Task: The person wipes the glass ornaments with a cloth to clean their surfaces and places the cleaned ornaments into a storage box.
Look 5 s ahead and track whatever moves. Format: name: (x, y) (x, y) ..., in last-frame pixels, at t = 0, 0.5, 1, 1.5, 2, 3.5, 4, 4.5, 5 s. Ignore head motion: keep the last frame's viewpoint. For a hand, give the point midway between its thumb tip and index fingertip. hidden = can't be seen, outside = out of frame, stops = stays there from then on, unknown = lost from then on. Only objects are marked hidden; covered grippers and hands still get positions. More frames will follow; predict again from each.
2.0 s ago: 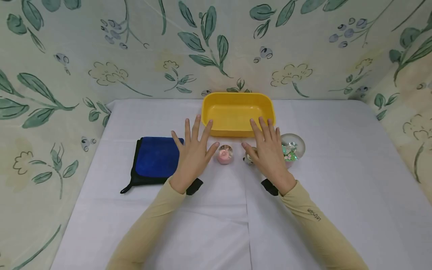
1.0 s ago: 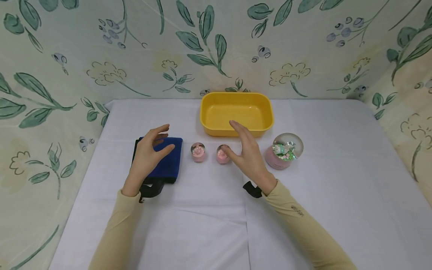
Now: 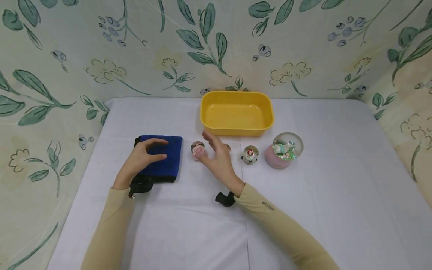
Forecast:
blue cleaning cloth with black edge: (159, 158) (159, 158) (159, 159) (160, 158) (161, 159) (209, 151) (220, 149) (230, 155) (228, 159)
small snow globe with pink base: (198, 151) (198, 151) (198, 150) (197, 151) (196, 154) (240, 141) (244, 144) (247, 144) (245, 150)
left hand: (169, 149) (171, 153) (172, 155) (173, 157) (172, 157) (205, 138) (212, 135) (225, 136) (231, 136)
right hand: (203, 143) (199, 147) (199, 149) (200, 153) (197, 157) (241, 143) (248, 144) (251, 145) (250, 154)

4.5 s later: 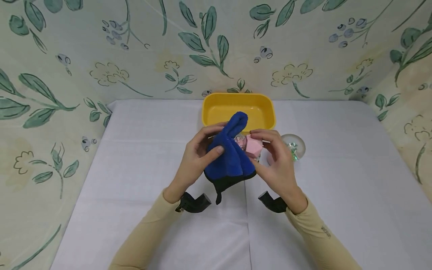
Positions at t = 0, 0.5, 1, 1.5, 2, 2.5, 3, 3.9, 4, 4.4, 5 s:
blue cleaning cloth with black edge: (230, 155) (228, 160) (232, 162) (231, 162) (234, 163) (234, 165) (232, 163) stops
small snow globe with pink base: (248, 146) (246, 151) (249, 156) (247, 156) (248, 159) (250, 159) (247, 159) stops
left hand: (226, 137) (232, 137) (242, 151) (237, 146) (244, 154) stops
right hand: (252, 146) (252, 155) (256, 159) (252, 159) (256, 164) (255, 159) (257, 163) (254, 157) (254, 159) stops

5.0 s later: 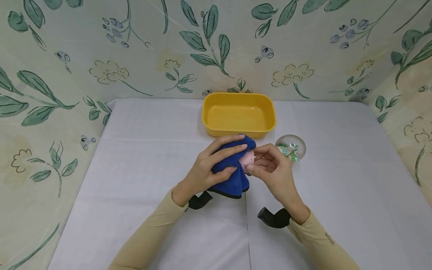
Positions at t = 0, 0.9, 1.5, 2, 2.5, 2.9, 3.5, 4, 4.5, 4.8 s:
blue cleaning cloth with black edge: (232, 166) (230, 166) (226, 163) (230, 166) (227, 165) (230, 166) (228, 164) (232, 167) (229, 163) (224, 158)
left hand: (245, 158) (243, 157) (238, 152) (244, 158) (239, 155) (243, 160) (240, 153) (246, 162) (242, 158) (236, 155)

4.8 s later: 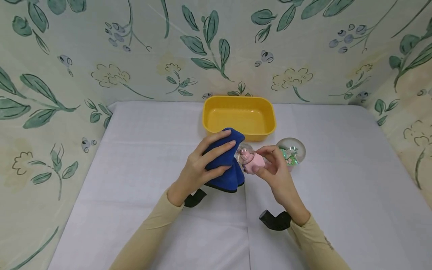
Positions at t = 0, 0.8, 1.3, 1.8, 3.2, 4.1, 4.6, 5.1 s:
blue cleaning cloth with black edge: (224, 160) (222, 161) (224, 162) (229, 167) (229, 167) (230, 167) (231, 168) (226, 165)
small snow globe with pink base: (250, 159) (266, 156) (252, 154) (251, 164) (251, 160) (250, 161) (250, 164) (247, 159)
left hand: (236, 157) (232, 154) (235, 154) (244, 157) (246, 160) (245, 161) (248, 163) (243, 157)
right hand: (258, 160) (269, 153) (260, 158) (255, 171) (255, 157) (253, 159) stops

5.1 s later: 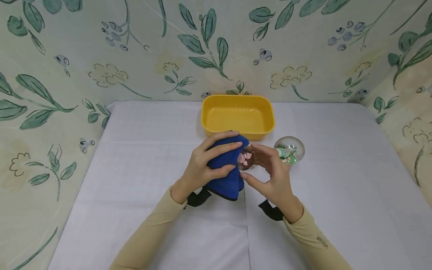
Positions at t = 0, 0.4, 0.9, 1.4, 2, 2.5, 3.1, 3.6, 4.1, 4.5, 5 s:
left hand: (241, 156) (244, 160) (245, 161) (245, 161) (244, 156) (245, 160) (243, 157) (242, 158) (249, 162) (248, 160) (239, 156)
right hand: (251, 161) (252, 165) (250, 159) (251, 163) (250, 157) (250, 160) (251, 156) (250, 164) (252, 157) (251, 153) (256, 148)

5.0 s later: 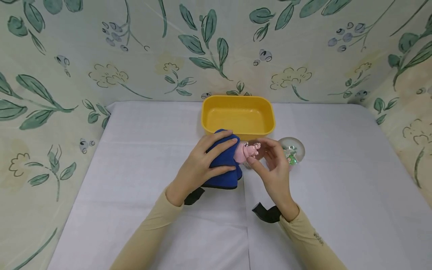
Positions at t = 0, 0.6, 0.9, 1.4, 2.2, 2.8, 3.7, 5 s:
blue cleaning cloth with black edge: (221, 160) (212, 157) (203, 156) (194, 155) (193, 156) (194, 157) (195, 159) (196, 160)
small snow globe with pink base: (248, 151) (250, 149) (252, 140) (248, 126) (229, 103) (220, 102) (217, 106) (215, 112)
left hand: (239, 157) (226, 153) (216, 151) (207, 150) (205, 151) (206, 152) (208, 154) (209, 155)
right hand: (257, 148) (258, 143) (261, 135) (255, 120) (234, 96) (222, 95) stops

